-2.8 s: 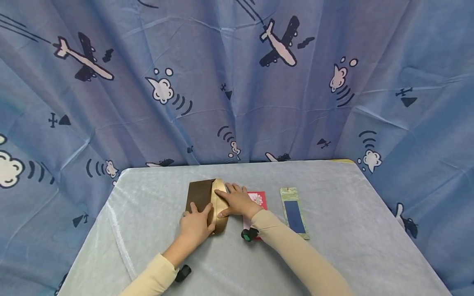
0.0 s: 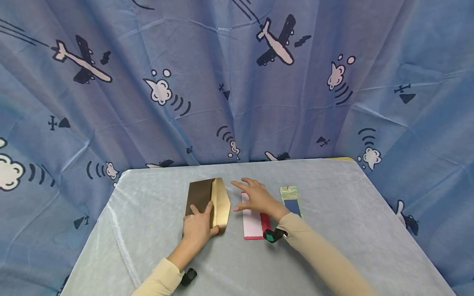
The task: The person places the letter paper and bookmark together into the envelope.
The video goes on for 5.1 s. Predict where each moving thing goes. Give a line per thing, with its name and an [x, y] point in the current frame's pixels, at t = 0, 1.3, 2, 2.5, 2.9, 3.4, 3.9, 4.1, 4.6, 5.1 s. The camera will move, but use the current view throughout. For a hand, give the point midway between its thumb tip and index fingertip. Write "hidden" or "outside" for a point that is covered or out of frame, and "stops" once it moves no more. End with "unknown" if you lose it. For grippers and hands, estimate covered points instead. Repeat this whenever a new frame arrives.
right hand: [240, 195] [265, 203] stops

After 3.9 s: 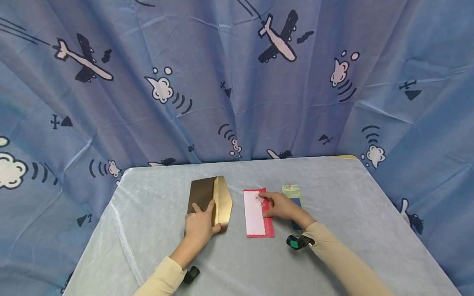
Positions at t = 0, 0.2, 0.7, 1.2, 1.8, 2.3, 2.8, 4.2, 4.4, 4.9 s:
red and white letter paper: [258, 213] [258, 213] [259, 212] [259, 212] [258, 212] [257, 211] [255, 207] [243, 194] [239, 193] [232, 196]
right hand: [268, 205] [268, 204] [269, 204] [269, 204] [268, 204] [267, 202] [265, 196] [255, 183] [251, 183] [243, 185]

